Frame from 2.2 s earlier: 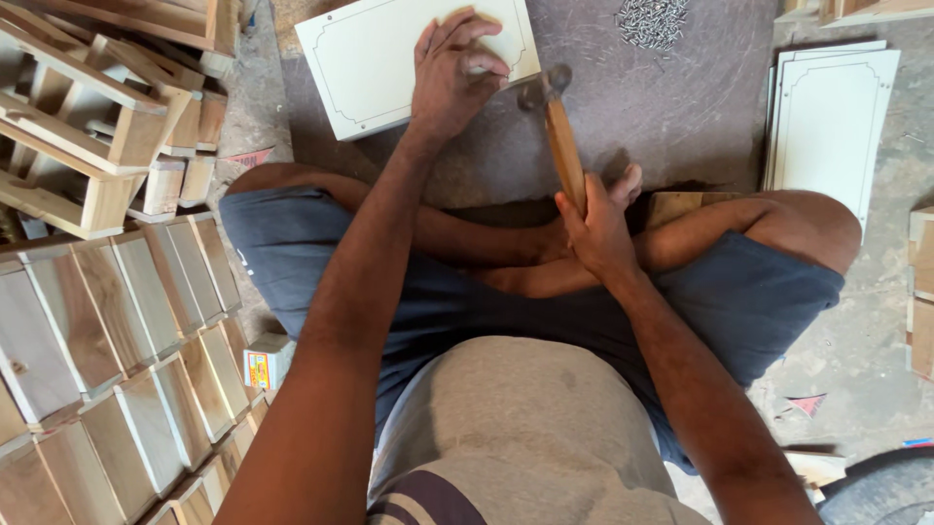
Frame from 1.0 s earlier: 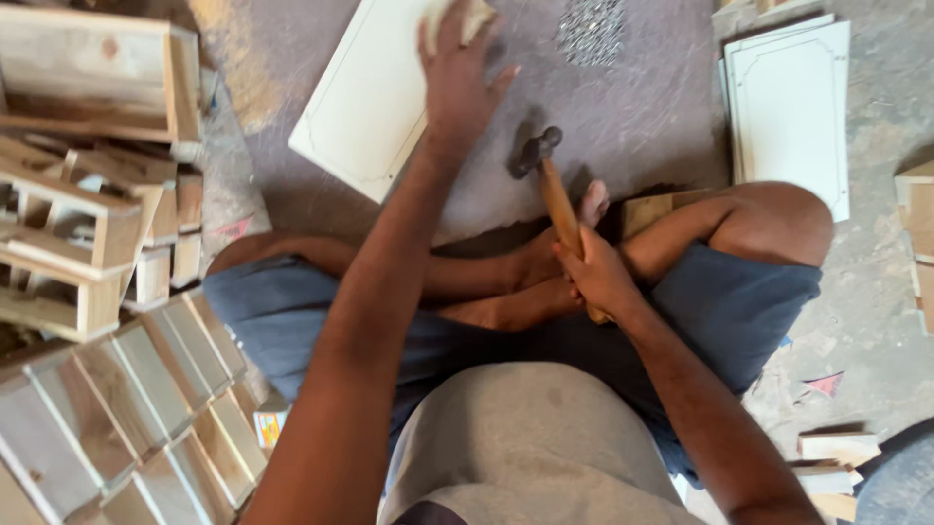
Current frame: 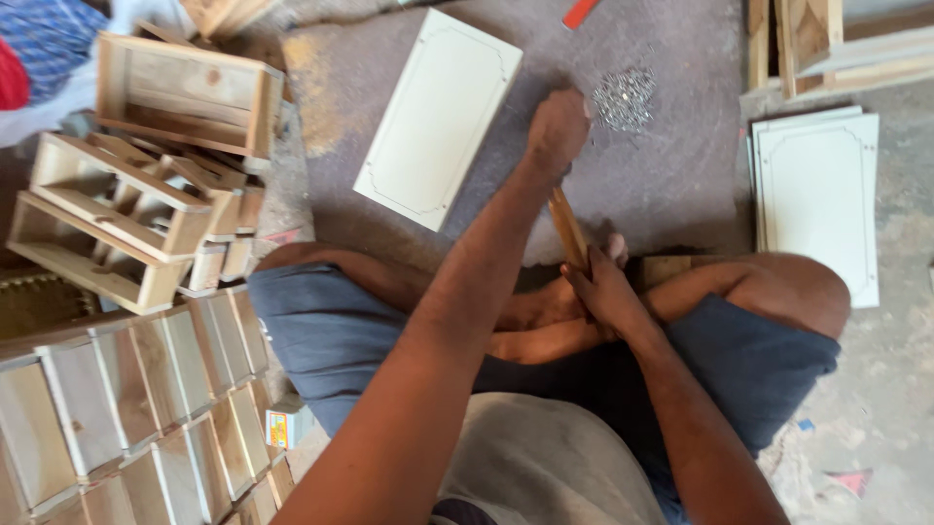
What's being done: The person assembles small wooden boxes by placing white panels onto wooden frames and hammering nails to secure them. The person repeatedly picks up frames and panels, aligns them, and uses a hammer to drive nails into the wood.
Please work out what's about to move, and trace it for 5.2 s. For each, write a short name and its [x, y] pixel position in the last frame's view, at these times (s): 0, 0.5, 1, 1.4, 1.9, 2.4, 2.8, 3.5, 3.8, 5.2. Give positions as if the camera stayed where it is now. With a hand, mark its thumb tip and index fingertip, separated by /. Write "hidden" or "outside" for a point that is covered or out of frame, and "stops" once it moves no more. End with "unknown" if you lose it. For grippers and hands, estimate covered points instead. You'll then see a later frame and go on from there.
hammer with wooden handle: [566, 226] [559, 244] [567, 227] [557, 219] [496, 208] [528, 191] [534, 224] [490, 164] [475, 188] [598, 331]
wooden box with white panel top: [439, 120] [439, 120] [473, 101] [463, 105] [461, 117] [449, 134] [452, 138] [448, 141] [454, 132] outside
left hand: [589, 111]/[585, 114] [442, 154]/[445, 139] [420, 149]/[422, 145] [432, 175]/[427, 169] [435, 175]/[434, 166] [441, 185]/[399, 128] [437, 186]/[398, 136] [436, 179]/[402, 136] [438, 178]/[402, 130] [521, 311]/[518, 268]
right hand: [568, 269]/[582, 274] [555, 278]/[569, 277] [567, 274]/[587, 278] [556, 260]/[573, 260] [507, 252]/[518, 233] [521, 255]/[528, 237] [531, 268]/[541, 241] [508, 205]/[520, 193] [508, 216]/[518, 208] outside

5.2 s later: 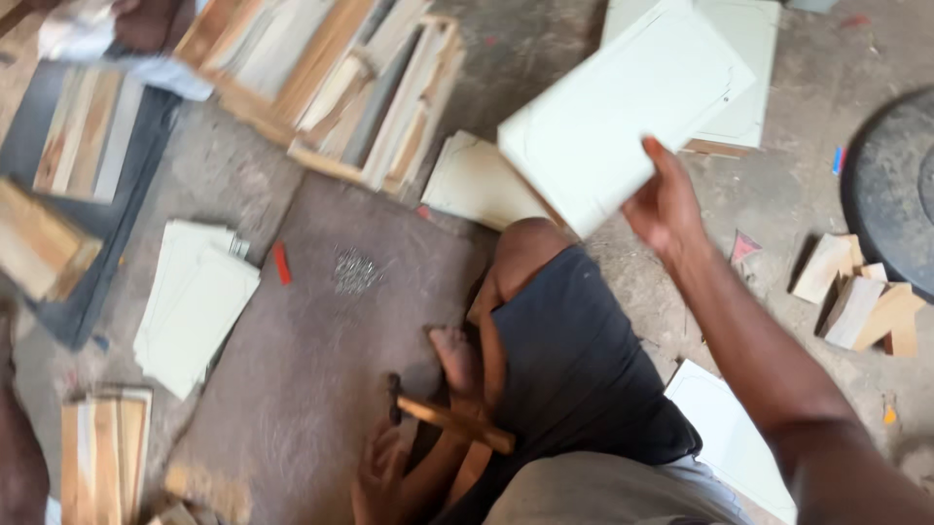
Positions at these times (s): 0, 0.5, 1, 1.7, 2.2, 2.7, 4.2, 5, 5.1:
hammer with wooden handle: [442, 419] [442, 419] [442, 419] [442, 419] [445, 397] [376, 343] [423, 364] [434, 381] [434, 381]
wooden box with white panel top: [625, 117] [668, 83] stops
open wooden box frame: hidden hidden hidden [377, 256] [315, 360] [342, 365] [360, 359] [341, 379] [341, 379]
white panel with black border line: [485, 184] [485, 184] [485, 184] [485, 184] [485, 184] [485, 184] [485, 184] [485, 184] [524, 173]
left hand: [403, 439]/[384, 413] [400, 429]/[387, 406] [403, 430]/[392, 413] [311, 422]/[303, 408] [259, 417]/[207, 399] [291, 385]/[260, 356] [331, 378]/[279, 375] [340, 354]/[292, 346] [339, 354]/[290, 346]
right hand: [651, 152]/[639, 143] [767, 89]/[741, 94] [423, 162]/[425, 137] [429, 336]/[412, 327] [449, 404]/[438, 369] [367, 364]/[359, 337] [451, 377]/[460, 380] [566, 201]/[566, 155] [575, 206]/[572, 166]

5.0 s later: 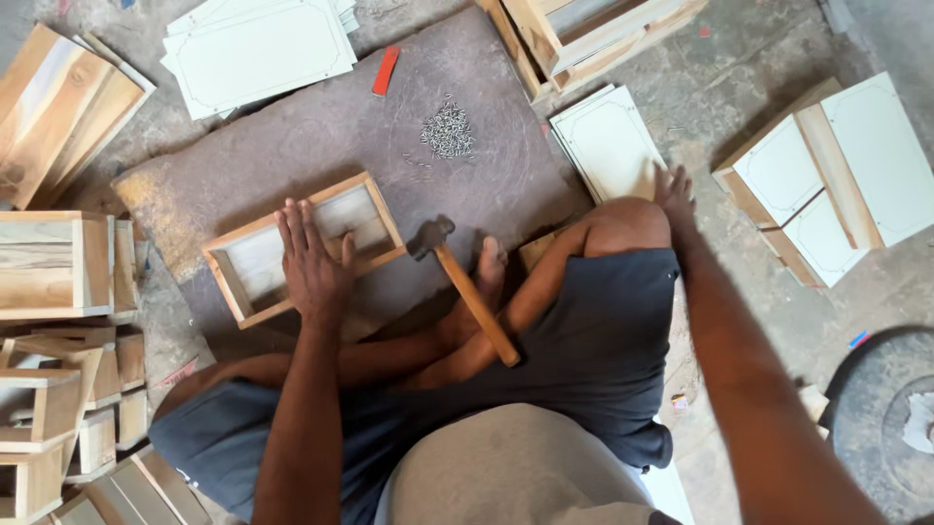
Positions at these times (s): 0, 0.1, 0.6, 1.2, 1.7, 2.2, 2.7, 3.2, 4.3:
open wooden box frame: [304, 249] [304, 249] [304, 249] [360, 277] [353, 264] [348, 273] [349, 280] [271, 215] [355, 263]
white panel with black border line: [613, 146] [610, 146] [660, 146] [293, 272] [282, 253] [292, 240] [284, 234] [280, 241] [277, 243]
left hand: [349, 237]/[300, 202] [348, 235]/[298, 201] [328, 264]/[269, 235] [271, 332]/[230, 297] [237, 325]/[229, 301] [285, 281]/[242, 258] [321, 186]/[315, 176] [398, 176]/[399, 168] [320, 256]/[318, 250]
right hand: [628, 195]/[655, 152] [630, 203]/[650, 164] [626, 195]/[674, 146] [374, 296]/[340, 249] [372, 250]/[362, 223] [378, 249]/[372, 222] [376, 246]/[367, 221] [387, 252]/[383, 237] [368, 253]/[362, 227]

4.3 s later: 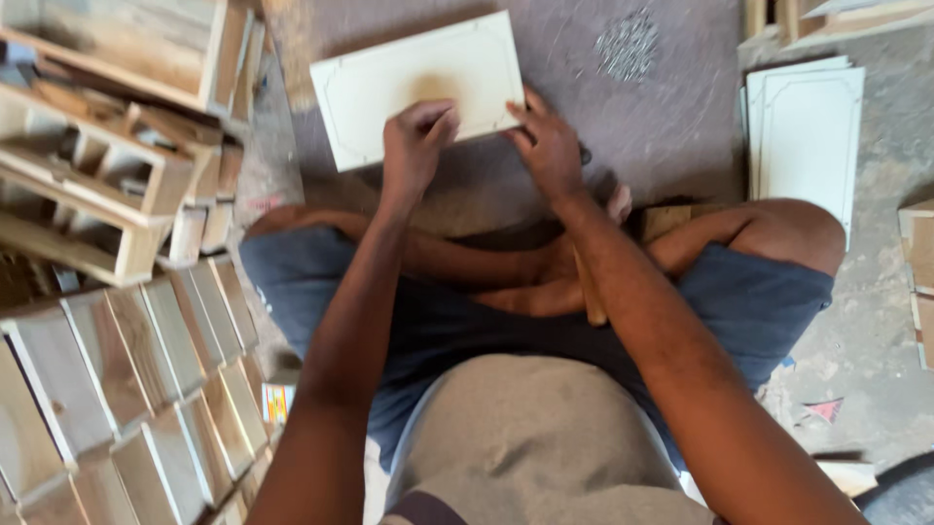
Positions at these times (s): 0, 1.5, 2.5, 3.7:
hammer with wooden handle: [588, 277] [561, 156] [604, 162] [580, 208]
open wooden box frame: [464, 140] hidden [488, 127] [463, 131]
white panel with black border line: [419, 89] [410, 99] [411, 100] [438, 73]
left hand: [454, 122]/[452, 114] [492, 129]/[492, 125] [488, 138]/[481, 64] [585, 72]/[579, 69]
right hand: [502, 139]/[508, 107] [562, 203]/[578, 174] [587, 221]/[592, 210] [560, 240]/[569, 246]

